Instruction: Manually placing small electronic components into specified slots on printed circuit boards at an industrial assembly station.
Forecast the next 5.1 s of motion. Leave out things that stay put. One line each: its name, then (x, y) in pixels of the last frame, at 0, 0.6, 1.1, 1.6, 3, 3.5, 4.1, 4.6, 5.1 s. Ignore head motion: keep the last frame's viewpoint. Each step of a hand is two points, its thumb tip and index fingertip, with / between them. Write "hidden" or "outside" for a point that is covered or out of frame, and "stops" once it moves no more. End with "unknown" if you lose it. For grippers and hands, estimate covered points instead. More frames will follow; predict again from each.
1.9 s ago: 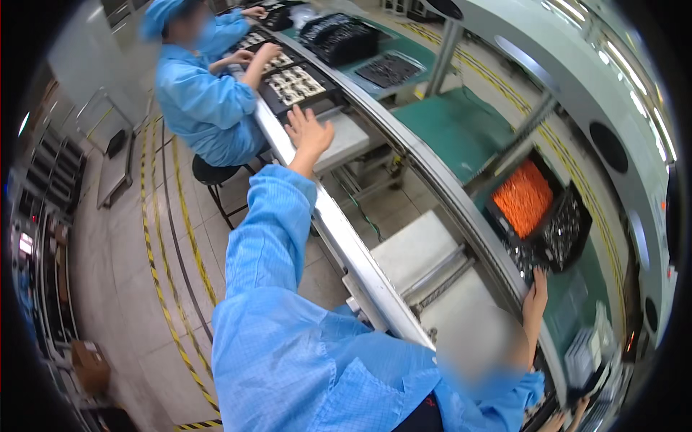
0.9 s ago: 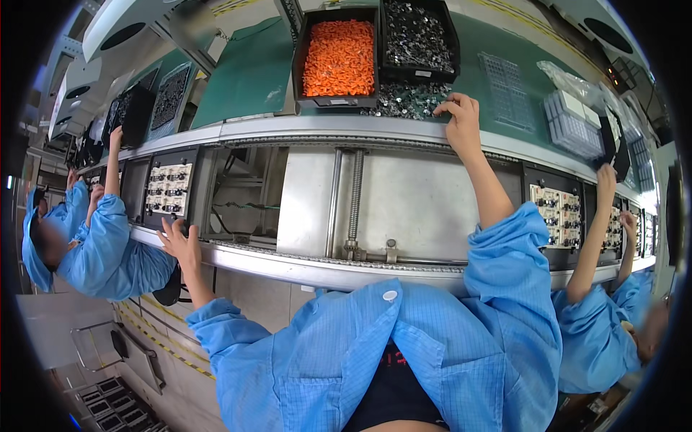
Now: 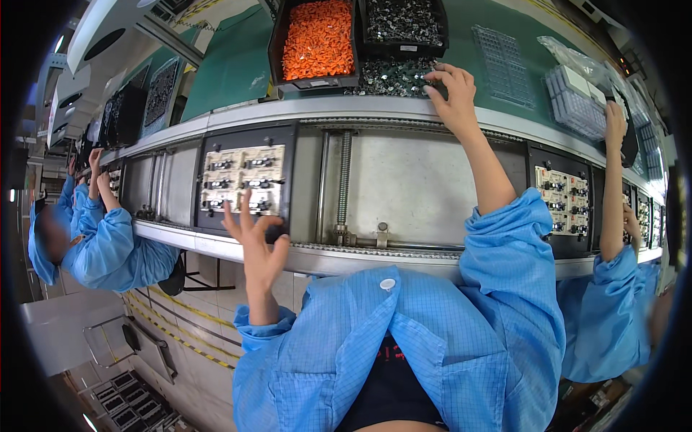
black carrier tray with circuit boards: (243, 180) (324, 184) stops
small black and silver component: hidden hidden hidden (443, 80) (439, 163) (433, 166) (379, 142) (377, 145) hidden
left hand: (282, 240)/(278, 228) (346, 144)/(349, 131) (338, 37)/(335, 33) (331, 47)/(330, 47) (327, 153)/(325, 147) (331, 150)/(328, 146) (311, 43)/(307, 41) (295, 34)/(295, 35) (310, 138)/(315, 130)
right hand: (435, 89)/(422, 78) (426, 88)/(429, 85) (426, 90)/(429, 89) (445, 86)/(442, 80) (444, 168)/(438, 159) (437, 170)/(433, 163) (390, 148)/(382, 137) (390, 152)/(377, 138) (415, 92)/(410, 79)

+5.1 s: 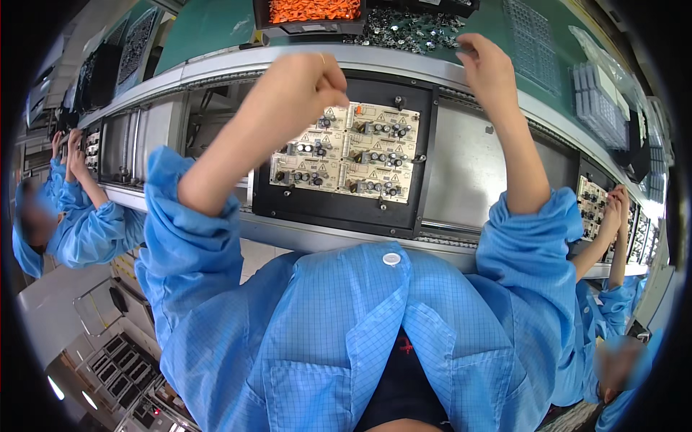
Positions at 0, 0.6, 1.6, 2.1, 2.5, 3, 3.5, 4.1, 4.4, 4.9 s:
small orange component: hidden (337, 139) (348, 138) (355, 137) stops
small orange component: hidden hidden hidden hidden hidden hidden (299, 79) (351, 169) stops
small black and silver component: hidden (457, 38) (460, 61) (412, 134) (409, 135) hidden hidden hidden hidden hidden
small black and silver component: hidden hidden hidden hidden hidden (443, 29) (446, 127) (462, 116) (478, 112) (457, 136)
left hand: (335, 92)/(339, 82) (348, 138)/(346, 133) (351, 116)/(344, 110) outside outside outside (293, 83)/(295, 76) (344, 174)/(346, 166) (347, 170)/(346, 163) (285, 4)/outside
right hand: (457, 55)/(455, 39) (461, 43)/(458, 29) (472, 67)/(464, 53) (426, 149)/(417, 128) (423, 145)/(414, 127) (447, 33)/(443, 20) (455, 124)/(446, 115) (472, 122)/(459, 108) (489, 119)/(476, 101) (465, 142)/(457, 127)

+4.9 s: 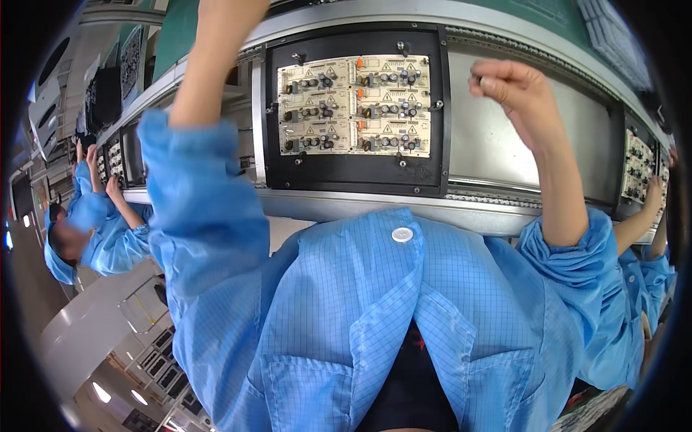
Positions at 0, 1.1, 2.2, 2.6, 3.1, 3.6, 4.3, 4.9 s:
small orange component: hidden hidden (288, 58) (295, 69) stops
small black and silver component: (475, 79) (431, 119) hidden hidden hidden hidden hidden hidden
small black and silver component: hidden hidden hidden outside outside (365, 52) (349, 58) hidden
left hand: outside outside (288, 62)/(288, 59) (292, 76)/(290, 73) (289, 44)/(284, 33) outside outside (284, 89)/(285, 85)
right hand: (485, 84)/(473, 69) (444, 129)/(435, 110) outside outside outside (376, 49)/(366, 42) (361, 63)/(339, 49) outside

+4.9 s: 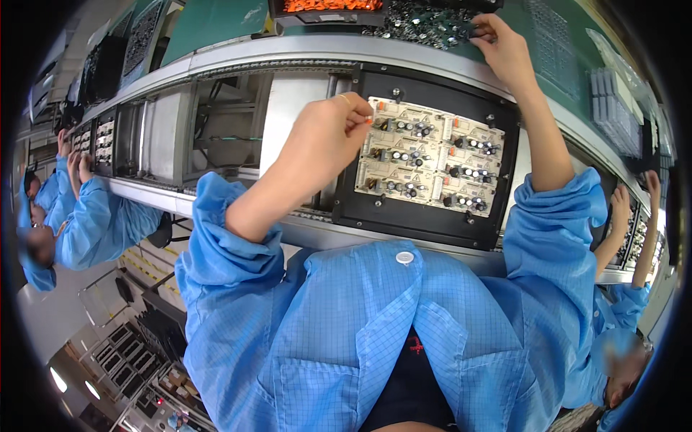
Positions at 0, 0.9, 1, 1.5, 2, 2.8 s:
small orange component: (370, 119) (375, 129) (375, 130) (377, 135) stops
small black and silver component: (472, 31) (506, 104) (497, 126) (435, 137) (428, 136) hidden
left hand: (369, 123)/(367, 117) (373, 143)/(371, 138) (370, 139)/(370, 134) outside outside (367, 168)/(370, 157)
right hand: (478, 37)/(476, 21) (512, 112)/(511, 100) (505, 129)/(503, 118) (450, 149)/(438, 131) (445, 143)/(431, 125) (456, 18)/(452, 10)

